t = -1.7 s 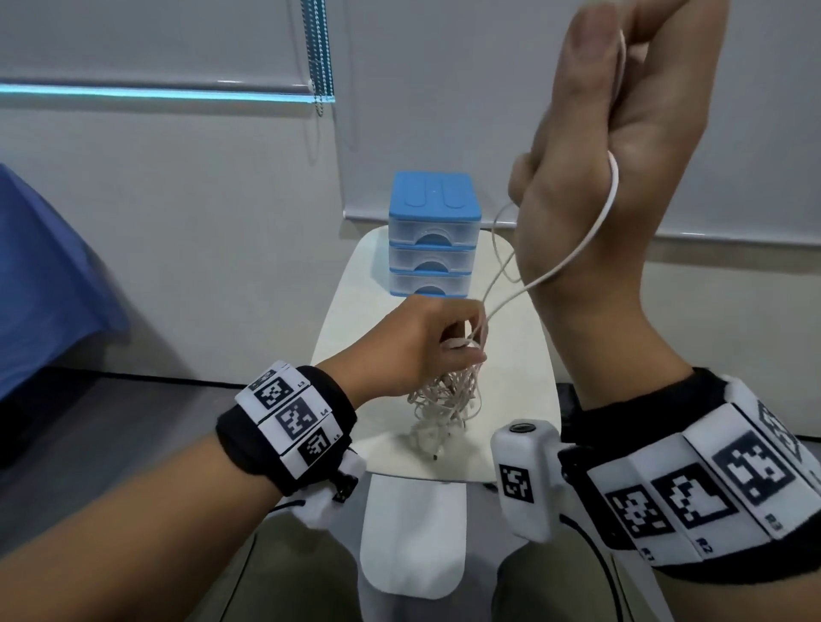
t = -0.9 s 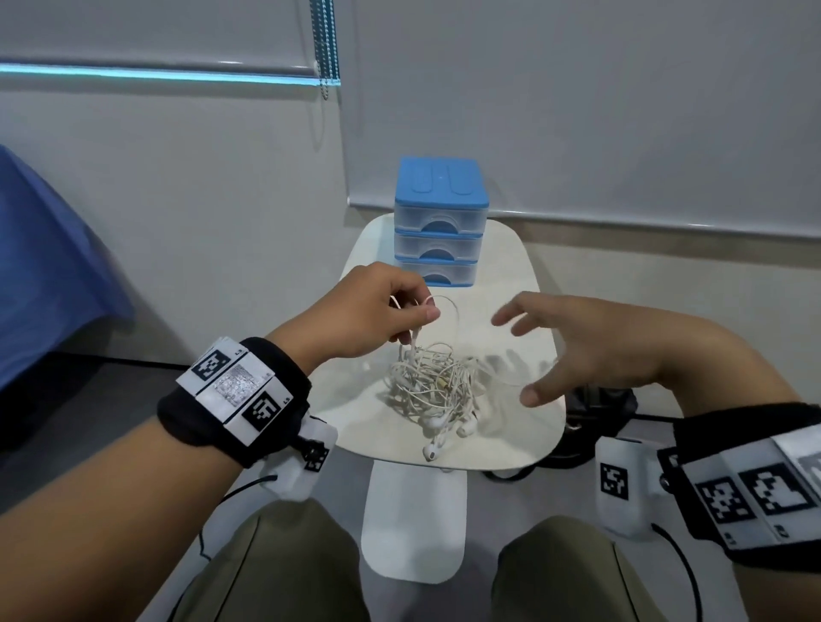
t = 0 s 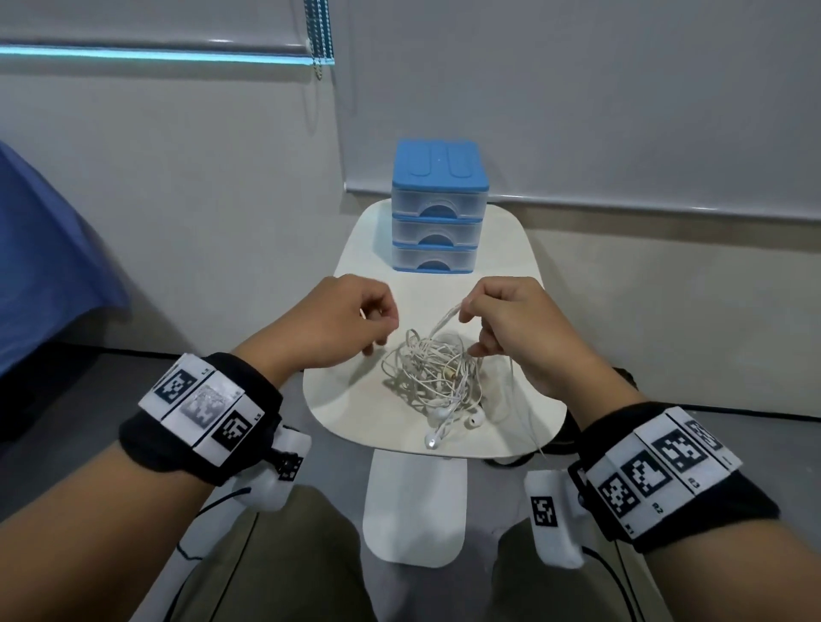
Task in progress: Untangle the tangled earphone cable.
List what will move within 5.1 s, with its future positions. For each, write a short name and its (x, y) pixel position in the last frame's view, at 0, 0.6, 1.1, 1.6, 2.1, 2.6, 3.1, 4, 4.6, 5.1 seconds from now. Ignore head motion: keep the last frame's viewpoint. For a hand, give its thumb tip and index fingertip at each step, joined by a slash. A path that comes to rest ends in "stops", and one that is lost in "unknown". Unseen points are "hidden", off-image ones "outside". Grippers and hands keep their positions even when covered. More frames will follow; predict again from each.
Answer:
tangled white earphones: (434, 375) (459, 380) (459, 383) (456, 377) (455, 379) (452, 377) (457, 380) (455, 379) (456, 385) (447, 371)
left hand: (388, 325)/(392, 331) (438, 364)/(434, 356) (431, 361)/(437, 349) (429, 342)/(440, 329) (449, 332)/(438, 314) (454, 299)/(444, 273) (476, 312)/(474, 328) (476, 312)/(463, 326) (478, 331)/(466, 339) (456, 305)/(456, 312)
right hand: (466, 308)/(465, 325) (467, 323)/(479, 337) (474, 348)/(486, 359) (462, 344)/(476, 354) (455, 339)/(442, 319) (471, 295)/(475, 320) (482, 271)/(464, 242) (537, 147)/(517, 146) (494, 181)/(469, 216) (460, 287)/(451, 285)

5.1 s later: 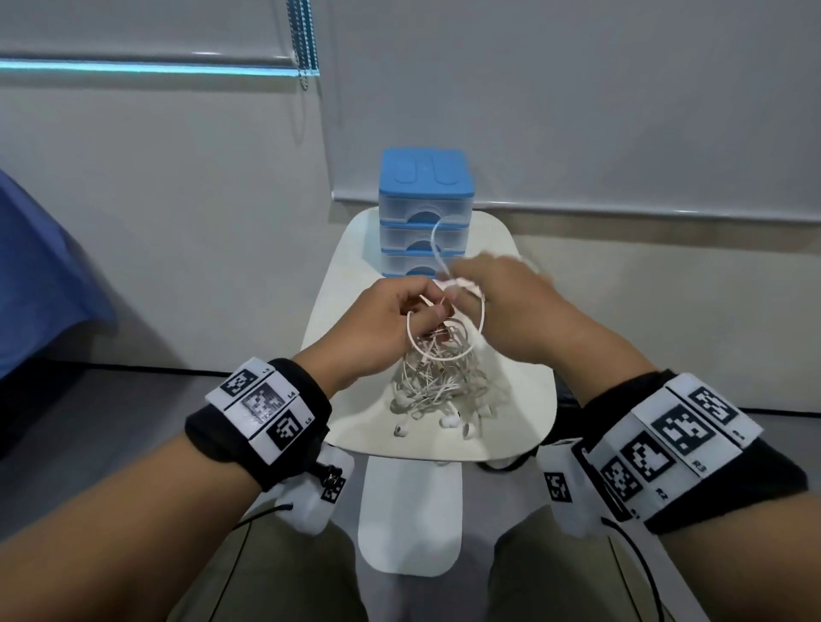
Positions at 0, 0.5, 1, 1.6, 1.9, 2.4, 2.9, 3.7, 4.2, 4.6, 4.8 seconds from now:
tangled white earphones: (437, 375) (442, 374) (442, 374) (440, 380) (438, 379) (445, 384) (446, 374) (436, 374) (444, 356) (436, 356) (425, 357)
left hand: (444, 309)/(445, 316) (433, 324)/(436, 323) (425, 305)/(414, 318) (426, 304)/(427, 332) (422, 314)/(424, 334) (437, 335)/(435, 284) (439, 309)/(446, 296) (438, 321)/(442, 330) (438, 302)/(438, 304) (436, 296)/(432, 303) (426, 294)/(424, 301)
right hand: (448, 291)/(439, 290) (521, 244)/(532, 272) (472, 325)/(449, 289) (447, 351)/(434, 351) (427, 352)/(425, 345) (430, 334)/(437, 344) (431, 306)/(474, 340) (459, 248)/(464, 259) (448, 275)/(459, 274) (474, 209)/(485, 227) (476, 196)/(495, 213)

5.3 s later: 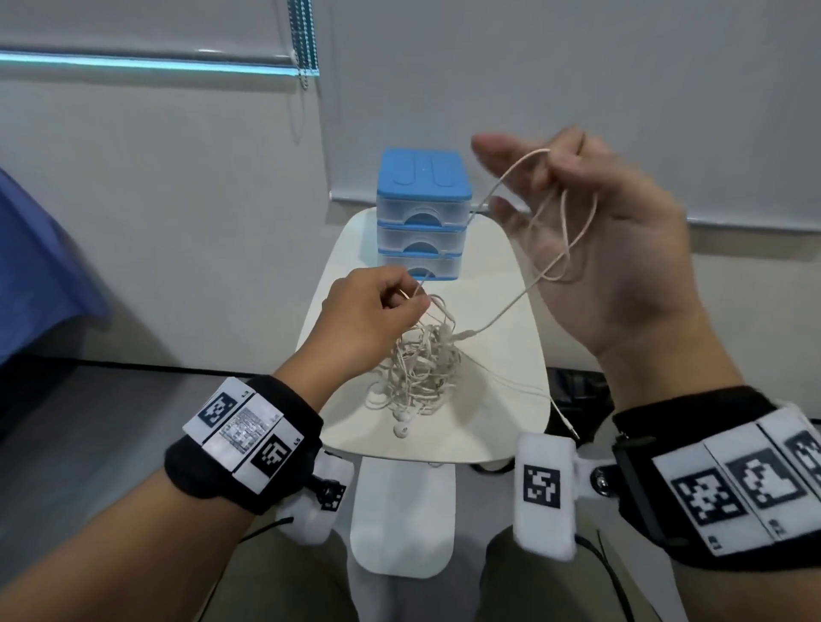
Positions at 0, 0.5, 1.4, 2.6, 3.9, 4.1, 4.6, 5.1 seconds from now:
tangled white earphones: (421, 362) (421, 361) (420, 362) (423, 375) (427, 392) (424, 396) (428, 392) (437, 370)
left hand: (428, 297)/(422, 310) (436, 292)/(428, 305) (437, 300)/(435, 311) (382, 333)/(408, 338) (406, 360)/(427, 361) (414, 354)/(434, 360) (428, 330)/(442, 356) (447, 322)/(441, 299)
right hand: (545, 166)/(558, 182) (452, 263)/(458, 279) (598, 85)/(594, 118) (461, 344)/(466, 375) (451, 359)/(460, 373) (445, 354)/(448, 362) (451, 320)/(435, 325) (467, 301)/(471, 329)

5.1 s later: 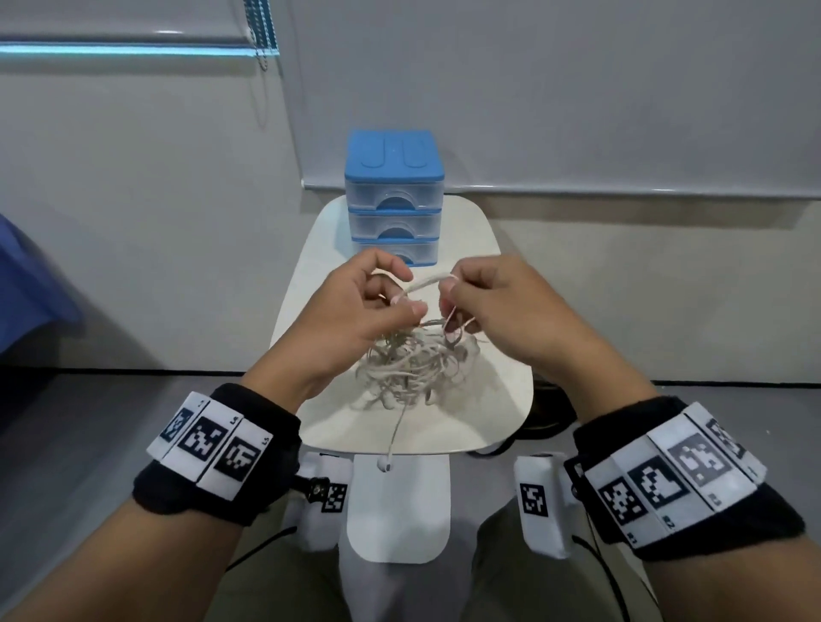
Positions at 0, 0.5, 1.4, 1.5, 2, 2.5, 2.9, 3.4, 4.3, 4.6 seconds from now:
tangled white earphones: (413, 359) (384, 344) (398, 363) (398, 366) (395, 369) (395, 367) (398, 370) (397, 370) (406, 367) (408, 364)
left hand: (420, 309)/(413, 286) (413, 303)/(435, 301) (430, 283)/(425, 297) (430, 283)/(427, 295) (432, 307)/(422, 316) (419, 262)/(407, 277) (430, 274)/(430, 279) (419, 307)/(414, 313) (420, 310)/(415, 314) (411, 290)/(403, 298)
right hand: (440, 286)/(446, 315) (418, 265)/(396, 160) (444, 287)/(439, 318) (433, 286)/(440, 324) (545, 160)/(554, 72) (513, 281)/(515, 294) (435, 258)/(451, 294) (596, 63)/(611, 89) (583, 181)/(608, 213) (546, 275)/(583, 232)

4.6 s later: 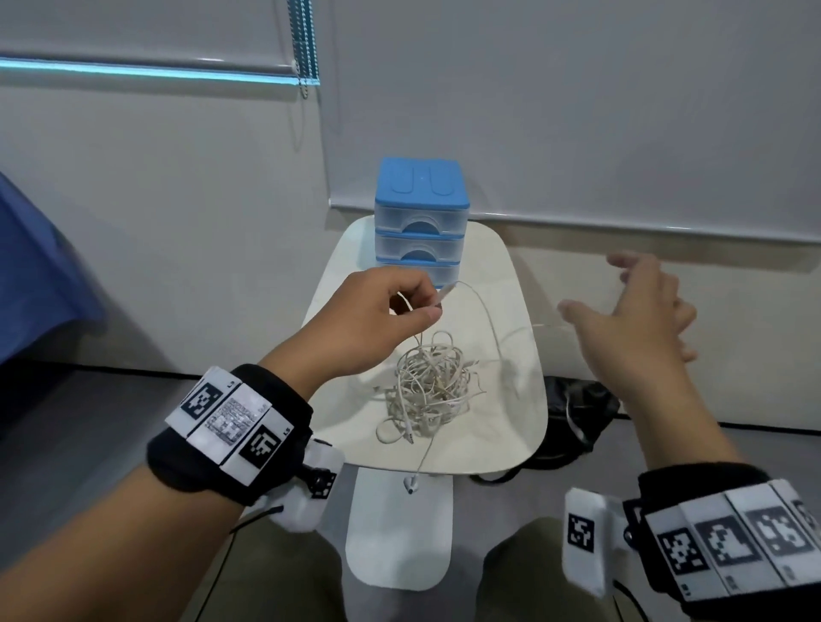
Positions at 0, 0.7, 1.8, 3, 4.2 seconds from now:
tangled white earphones: (430, 383) (438, 389) (445, 392) (435, 393) (436, 403)
left hand: (437, 312)/(428, 319) (432, 342)/(430, 326) (443, 363)/(446, 360) (428, 351)/(439, 348) (436, 377)/(441, 372)
right hand: (567, 306)/(604, 267) (464, 299)/(455, 303) (482, 348)/(476, 354) (456, 348)/(461, 355) (461, 362)/(451, 353)

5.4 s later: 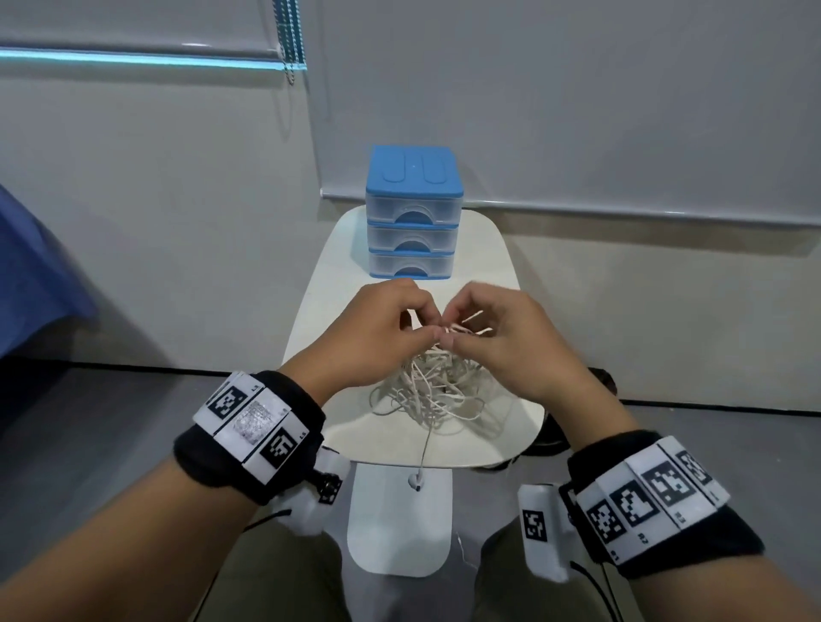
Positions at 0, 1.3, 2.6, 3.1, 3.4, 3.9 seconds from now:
tangled white earphones: (435, 382) (434, 375) (431, 356) (429, 343) (431, 346) (424, 334)
left hand: (442, 334)/(437, 336) (458, 332)/(462, 331) (438, 301)/(434, 311) (435, 282)/(427, 287) (441, 285)/(438, 291) (436, 274)/(433, 274)
right hand: (440, 339)/(447, 325) (444, 302)/(449, 312) (460, 286)/(452, 286) (457, 287)/(461, 287) (441, 277)/(450, 278) (466, 279)/(464, 279)

